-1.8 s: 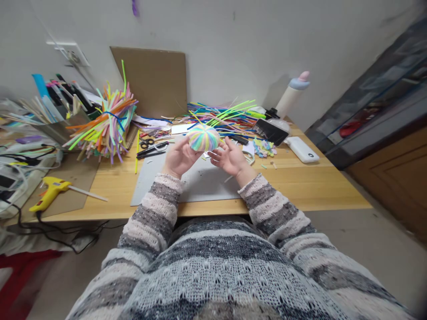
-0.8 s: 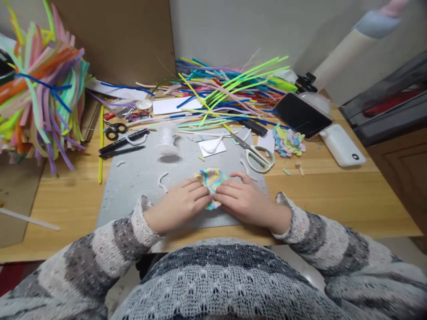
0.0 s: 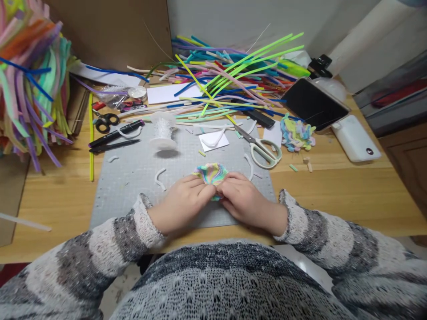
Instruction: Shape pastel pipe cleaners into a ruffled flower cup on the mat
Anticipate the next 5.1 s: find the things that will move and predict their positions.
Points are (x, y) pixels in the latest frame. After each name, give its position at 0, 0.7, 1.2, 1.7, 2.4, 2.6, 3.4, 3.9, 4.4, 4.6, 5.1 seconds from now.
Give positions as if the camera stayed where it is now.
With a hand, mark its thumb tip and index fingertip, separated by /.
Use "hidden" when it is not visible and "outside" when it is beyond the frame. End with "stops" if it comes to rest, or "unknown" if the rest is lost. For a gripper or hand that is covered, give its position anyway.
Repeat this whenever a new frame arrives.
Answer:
pastel striped pipe cleaner flower cup: (213, 178) (212, 180) (213, 184) (213, 181) (214, 183) (215, 182) (216, 185) (218, 188) (216, 185) (215, 184) (217, 190)
left hand: (213, 195)/(211, 197) (212, 201)/(207, 205) (212, 204)/(212, 204) (214, 199)/(212, 200) (214, 204)/(210, 205) (215, 202)/(209, 206) (213, 203)/(209, 205) (215, 202)/(216, 201) (216, 209)/(215, 207) (216, 208)/(213, 208) (212, 203)/(213, 204)
right hand: (222, 195)/(217, 201) (217, 202)/(214, 207) (222, 202)/(219, 204) (221, 196)/(220, 203) (221, 204)/(220, 208) (220, 201)/(224, 209) (222, 203)/(216, 206) (228, 197)/(225, 205) (222, 207)/(218, 210) (224, 204)/(220, 209) (225, 201)/(226, 207)

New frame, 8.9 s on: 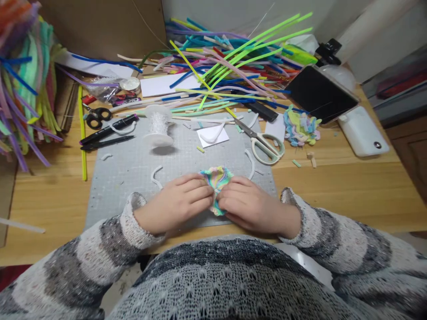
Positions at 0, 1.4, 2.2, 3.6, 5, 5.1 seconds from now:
pastel striped pipe cleaner flower cup: (217, 188) (216, 183) (211, 192) (206, 184) (203, 191) (202, 190)
left hand: (210, 205)/(212, 204) (210, 201)/(212, 200) (189, 172)/(192, 169) (206, 210)/(204, 209) outside outside
right hand: (223, 209)/(220, 211) (218, 206)/(218, 206) (230, 209)/(217, 198) (216, 206)/(212, 209) (214, 209)/(211, 208) (214, 209)/(210, 208)

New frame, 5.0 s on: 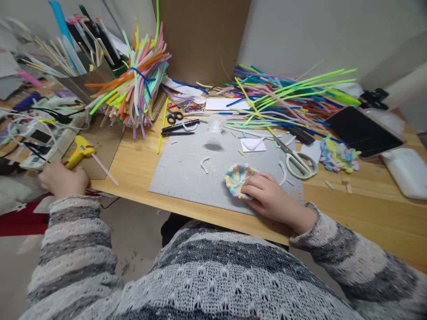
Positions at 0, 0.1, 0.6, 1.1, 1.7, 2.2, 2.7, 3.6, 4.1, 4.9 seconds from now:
yellow hot glue gun: (81, 151) (80, 151) (103, 158) (94, 157) (119, 152) stops
left hand: (84, 167)/(70, 163) (84, 167)/(72, 164) (110, 170)/(100, 166) (100, 170)/(81, 166) (195, 180)/(196, 166) (239, 192)/(237, 192) (243, 188)/(242, 190) (240, 192)/(244, 193) (240, 189)/(243, 191) (241, 186)/(243, 189)
right hand: (245, 197)/(242, 196) (245, 197)/(241, 196) (244, 197)/(242, 197) (244, 198)/(241, 196) (253, 191)/(245, 193) (253, 191)/(245, 193) (255, 193)/(247, 191) (252, 193)/(246, 191) (255, 190)/(247, 192) (253, 189)/(248, 192)

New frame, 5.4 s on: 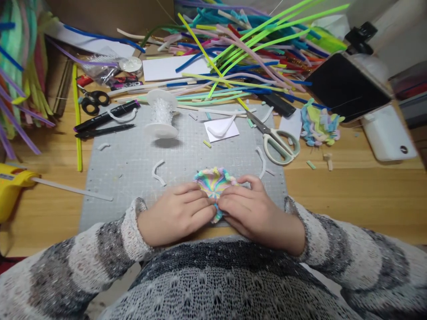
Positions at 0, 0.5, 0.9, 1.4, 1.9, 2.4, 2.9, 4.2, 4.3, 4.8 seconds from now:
left hand: (213, 211)/(215, 210) (210, 208)/(214, 208) (213, 219)/(214, 217) (214, 214)/(218, 212) (217, 214)/(211, 216) (212, 213)/(217, 211) (216, 206)/(212, 207) (205, 201)/(213, 204) (206, 204)/(216, 206) (213, 214)/(217, 212)
right hand: (225, 209)/(221, 212) (231, 206)/(227, 209) (226, 211)/(224, 219) (231, 206)/(227, 214) (226, 212)/(223, 218) (230, 207)/(227, 214) (228, 207)/(224, 211) (230, 203)/(223, 209) (233, 203)/(225, 210) (228, 213)/(223, 214)

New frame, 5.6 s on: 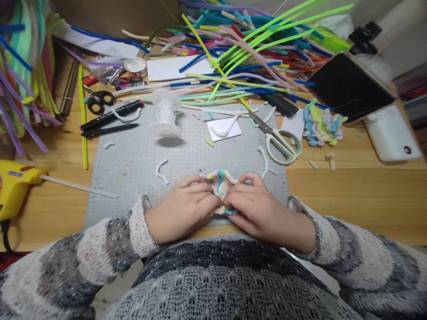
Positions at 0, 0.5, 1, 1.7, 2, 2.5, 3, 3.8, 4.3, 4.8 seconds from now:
pastel striped pipe cleaner flower cup: (220, 190) (219, 196) (219, 196) (219, 191) (220, 195) (221, 199) (221, 198) (224, 190) (234, 186) (216, 161)
left hand: (217, 208)/(215, 208) (217, 221)/(217, 219) (215, 213)/(219, 211) (216, 217)/(219, 216) (217, 213)/(218, 213) (215, 216)/(220, 216) (218, 217)/(218, 216) (218, 192)/(229, 183) (166, 160)/(208, 170) (161, 141)/(220, 137)
right hand: (228, 211)/(228, 213) (229, 215)/(229, 218) (228, 213)/(229, 218) (229, 213)/(229, 217) (228, 214)/(229, 217) (234, 210)/(233, 217) (231, 214)/(231, 220) (236, 170)/(229, 171) (226, 232)/(221, 152) (412, 142)/(306, 81)

